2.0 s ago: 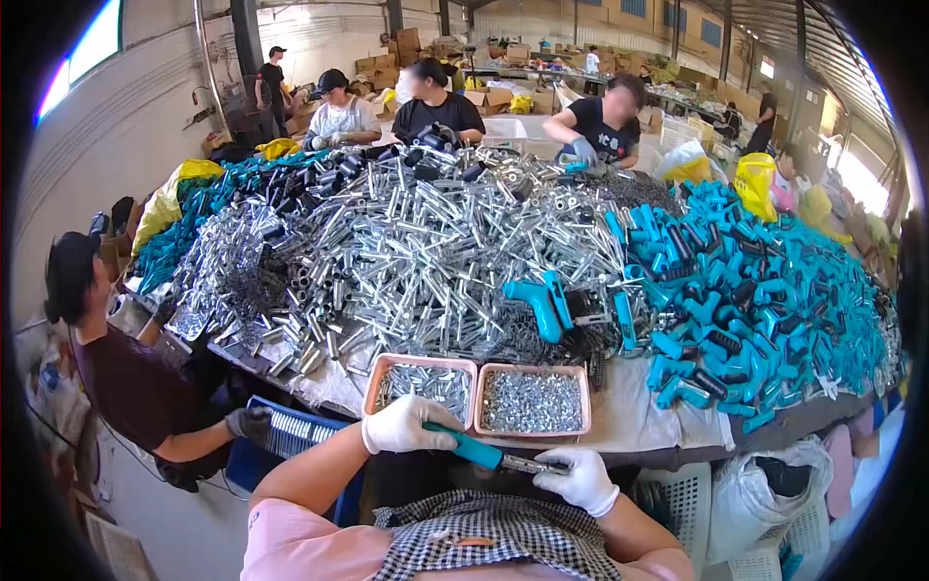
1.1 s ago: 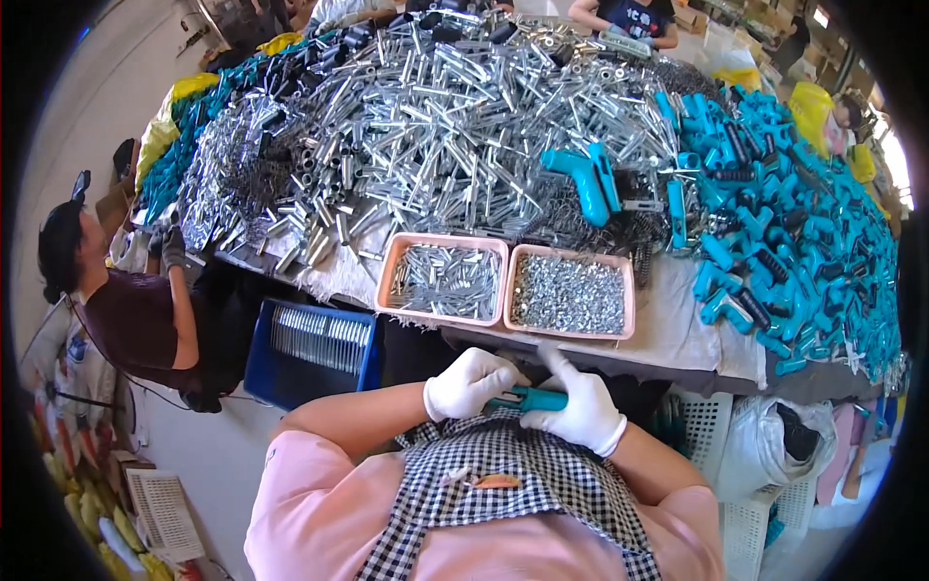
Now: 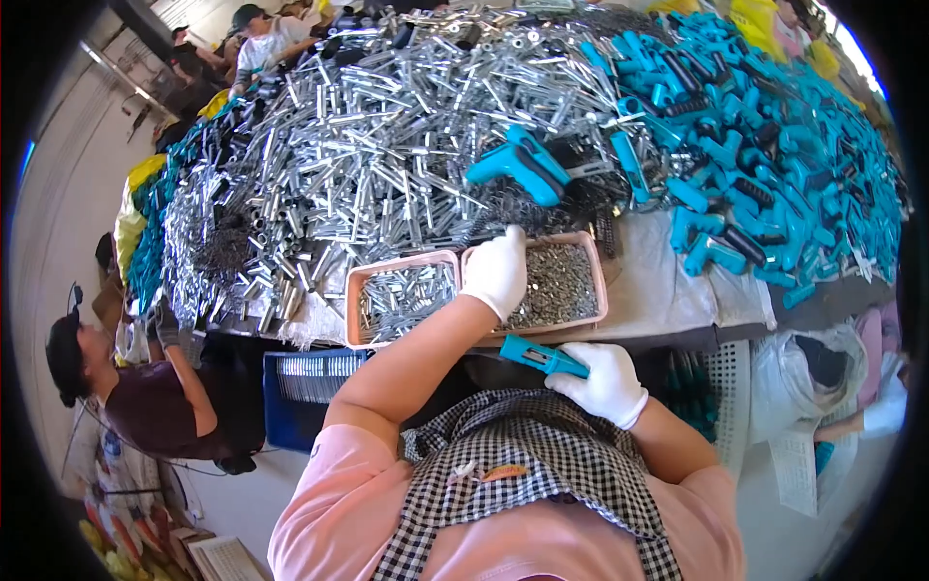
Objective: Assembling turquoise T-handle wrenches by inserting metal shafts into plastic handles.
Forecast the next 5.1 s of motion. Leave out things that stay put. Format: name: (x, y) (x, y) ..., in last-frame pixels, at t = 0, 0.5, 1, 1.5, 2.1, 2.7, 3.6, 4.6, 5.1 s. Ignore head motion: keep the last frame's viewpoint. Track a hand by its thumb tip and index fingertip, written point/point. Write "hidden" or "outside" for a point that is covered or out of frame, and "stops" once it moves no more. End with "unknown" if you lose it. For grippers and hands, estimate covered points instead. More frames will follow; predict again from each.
turquoise plastic barrel sleeve: (543, 357) (536, 359) (524, 400) (527, 390) (536, 348) (535, 344) (553, 363) (569, 315) (555, 353)
left hand: (514, 258)/(509, 246) (502, 313)/(494, 309) (506, 409)/(502, 383) (511, 409)/(512, 375) (505, 303)/(498, 294) (486, 282)/(493, 272) (522, 373)/(534, 342) (518, 295)/(508, 294) (538, 353)/(543, 341)
right hand: (550, 383)/(562, 366) (540, 386)/(556, 364) (523, 421)/(534, 391) (547, 415)/(537, 372) (562, 382)/(564, 345) (561, 376)/(564, 341) (554, 385)/(546, 344) (585, 354)/(573, 314) (566, 357)/(544, 333)

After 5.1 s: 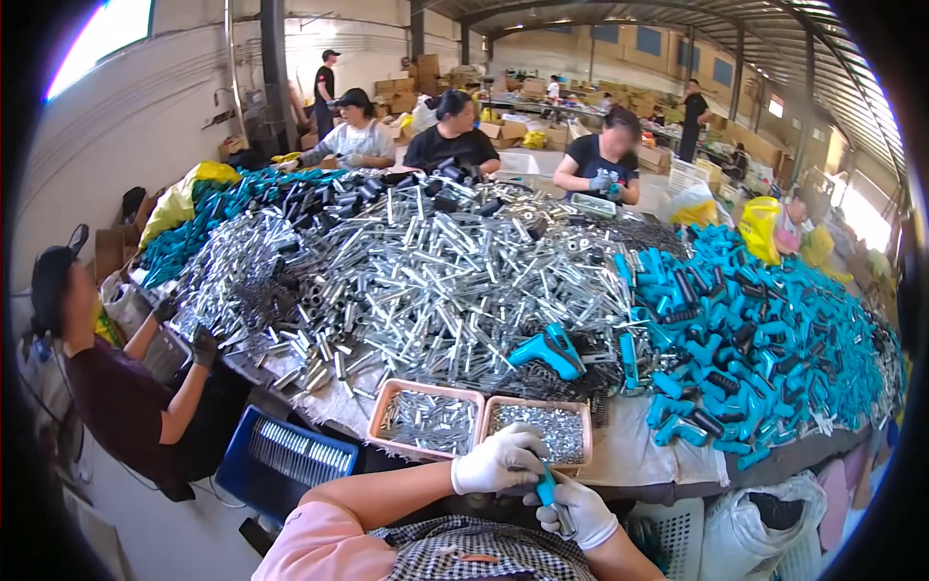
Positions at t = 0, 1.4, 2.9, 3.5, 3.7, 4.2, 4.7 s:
turquoise plastic barrel sleeve: (544, 485) (532, 502) (566, 404) (563, 406) (560, 413) (559, 414) (549, 419)
silver metal shaft: (565, 520) hidden (572, 459) (569, 459) (569, 462) (568, 472) (568, 483)
black plastic collar: hidden hidden hidden hidden hidden (494, 206) (511, 317)
left hand: (533, 482)/(539, 473) (510, 508)/(518, 487) (514, 432)/(505, 418) (497, 272)/(488, 255) (493, 217)/(496, 201) (500, 213)/(497, 200) (498, 305)/(510, 290)
right hand: (552, 490)/(535, 472) (528, 525)/(531, 473) (581, 419)/(574, 406) (583, 428)/(563, 417) (580, 437)/(557, 426) (575, 440)/(557, 429) (577, 448)/(543, 435)

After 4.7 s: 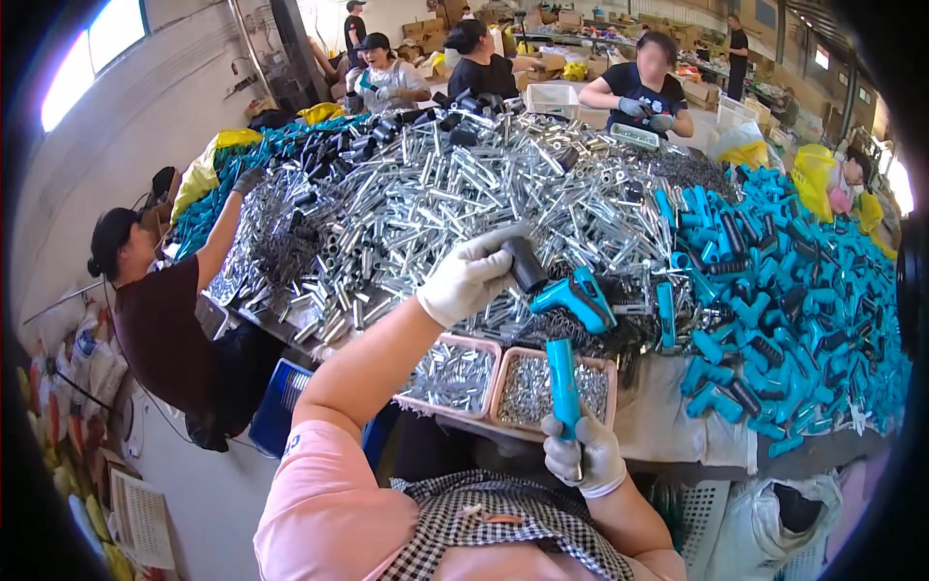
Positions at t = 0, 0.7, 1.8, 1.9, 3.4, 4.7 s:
turquoise plastic barrel sleeve: (563, 385) (516, 452) (505, 457) (500, 456) (506, 457) (514, 442)
silver metal shaft: (576, 462) (522, 500) (490, 497) (487, 496) hidden hidden
black plastic collar: (524, 263) (510, 413) (519, 432) (514, 429) (536, 459) (543, 430)
left hand: (507, 250)/(525, 231) (491, 388)/(529, 377) (517, 461)/(521, 464) (517, 460)/(517, 465) (526, 471)/(528, 446) (540, 458)/(543, 428)
right hand: (591, 423)/(557, 402) (528, 461)/(507, 444) (628, 363)/(643, 370) (628, 363)/(640, 370) (563, 458)/(566, 450) (716, 385)/(727, 339)

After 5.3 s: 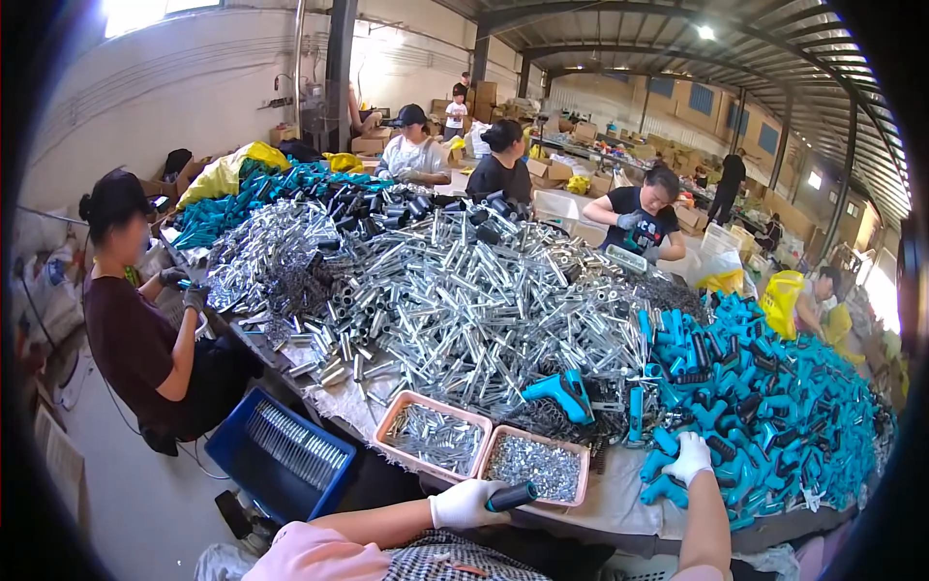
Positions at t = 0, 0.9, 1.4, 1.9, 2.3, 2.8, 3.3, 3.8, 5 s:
turquoise plastic barrel sleeve: (486, 504) (467, 504) (453, 542) (462, 478) (456, 478) (458, 481) (460, 484) hidden (435, 445)
silver metal shaft: hidden hidden (412, 536) hidden hidden hidden hidden hidden (441, 400)
black plastic collar: (512, 497) (496, 505) (483, 545) (489, 481) (481, 473) (497, 536) (482, 481) (496, 519) (436, 481)
turquoise pistol-grip handle: (669, 444) (584, 498) (525, 542) (539, 500) (544, 463) (560, 536) (535, 472) (560, 512) (460, 507)
left hand: (508, 521)/(511, 498) (487, 519)/(483, 499) (456, 566)/(461, 558) (467, 485)/(469, 473) (488, 500)/(480, 483) (485, 537)/(486, 519) (485, 507)/(484, 491) (481, 535)/(480, 520) (434, 401)/(449, 428)
right hand: (662, 472)/(680, 441) (584, 518)/(572, 499) (539, 551)/(513, 546) (553, 503)/(550, 479) (583, 488)/(573, 459) (579, 494)/(565, 464) (575, 494)/(554, 466) (567, 482)/(559, 468) (477, 541)/(473, 501)

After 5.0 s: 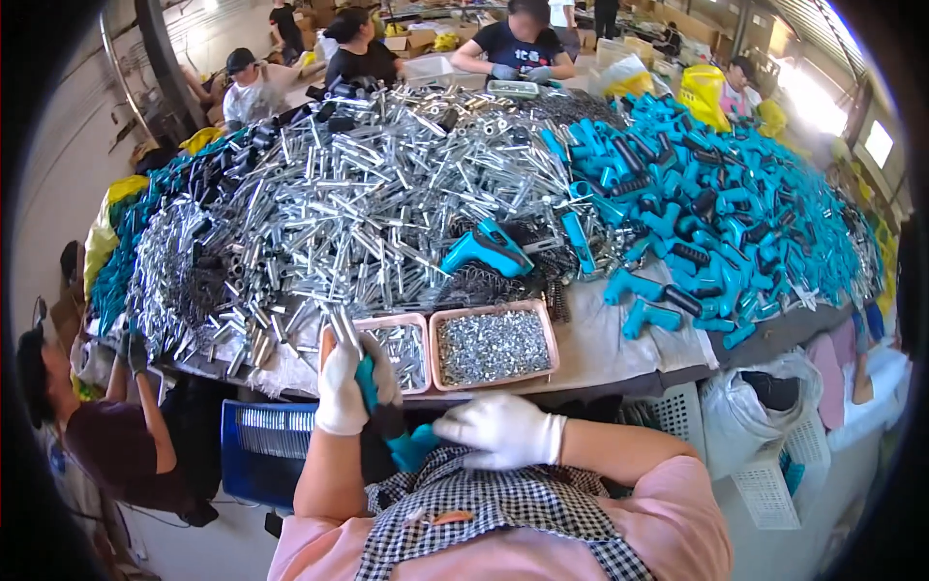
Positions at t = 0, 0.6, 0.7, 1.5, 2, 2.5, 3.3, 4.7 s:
turquoise plastic barrel sleeve: (366, 382) (400, 456) (399, 458) hidden hidden hidden hidden hidden
silver metal shaft: (345, 330) (424, 425) (425, 428) (467, 413) (492, 427) (503, 419) (502, 429) (502, 437)
turquoise pistol-grip handle: (417, 446) (378, 489) (379, 486) hidden hidden hidden hidden hidden
left hand: (337, 337)/(372, 355) (413, 436)/(440, 445) (416, 422)/(448, 429) (480, 423)/(489, 407) (502, 440)/(507, 408) (503, 439)/(506, 418) (504, 450)/(507, 423) (504, 456)/(505, 433)
right hand: (469, 456)/(442, 417) (592, 295)/(584, 282) (595, 291)/(590, 274) (541, 349)/(529, 334) (499, 442)/(490, 420) (506, 441)/(513, 416) (502, 440)/(499, 427) (504, 453)/(506, 429)

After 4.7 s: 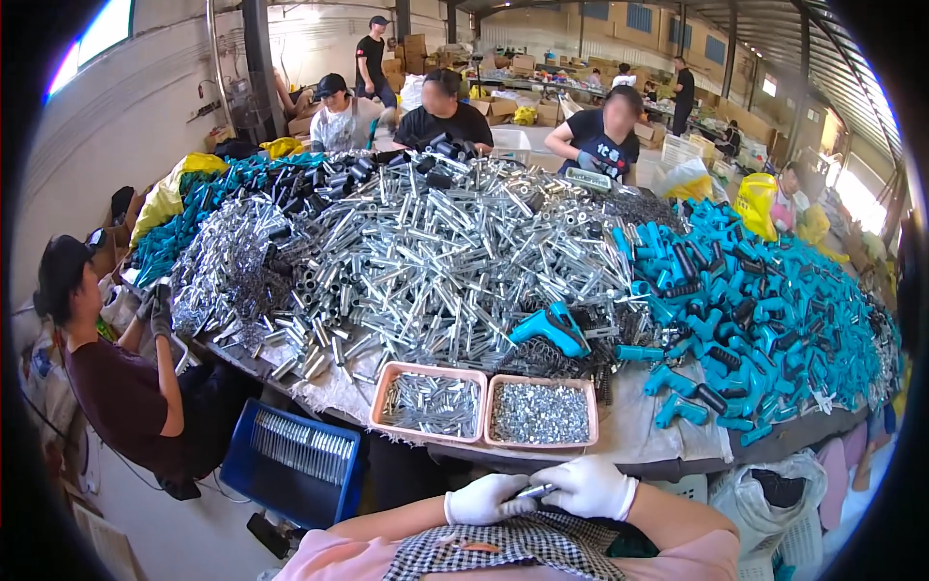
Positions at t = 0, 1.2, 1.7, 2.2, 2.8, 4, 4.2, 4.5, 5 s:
silver metal shaft: (536, 491) (541, 494) (534, 500) (458, 439) hidden hidden hidden hidden hidden
turquoise pistol-grip handle: hidden hidden hidden (445, 517) (545, 504) hidden hidden hidden hidden
left hand: (534, 508)/(536, 490) (534, 516)/(538, 496) (537, 517)/(543, 494) (470, 460)/(469, 455) (543, 482)/(550, 484) (581, 503)/(584, 496) (556, 507)/(560, 498) (523, 510)/(526, 499) (510, 466)/(534, 471)
right hand: (536, 503)/(540, 485) (539, 507)/(549, 490) (543, 512)/(543, 488) (520, 500)/(518, 448) (541, 498)/(539, 499) (455, 473)/(450, 472) (459, 470)/(454, 471) (448, 480)/(446, 481) (547, 532)/(522, 520)

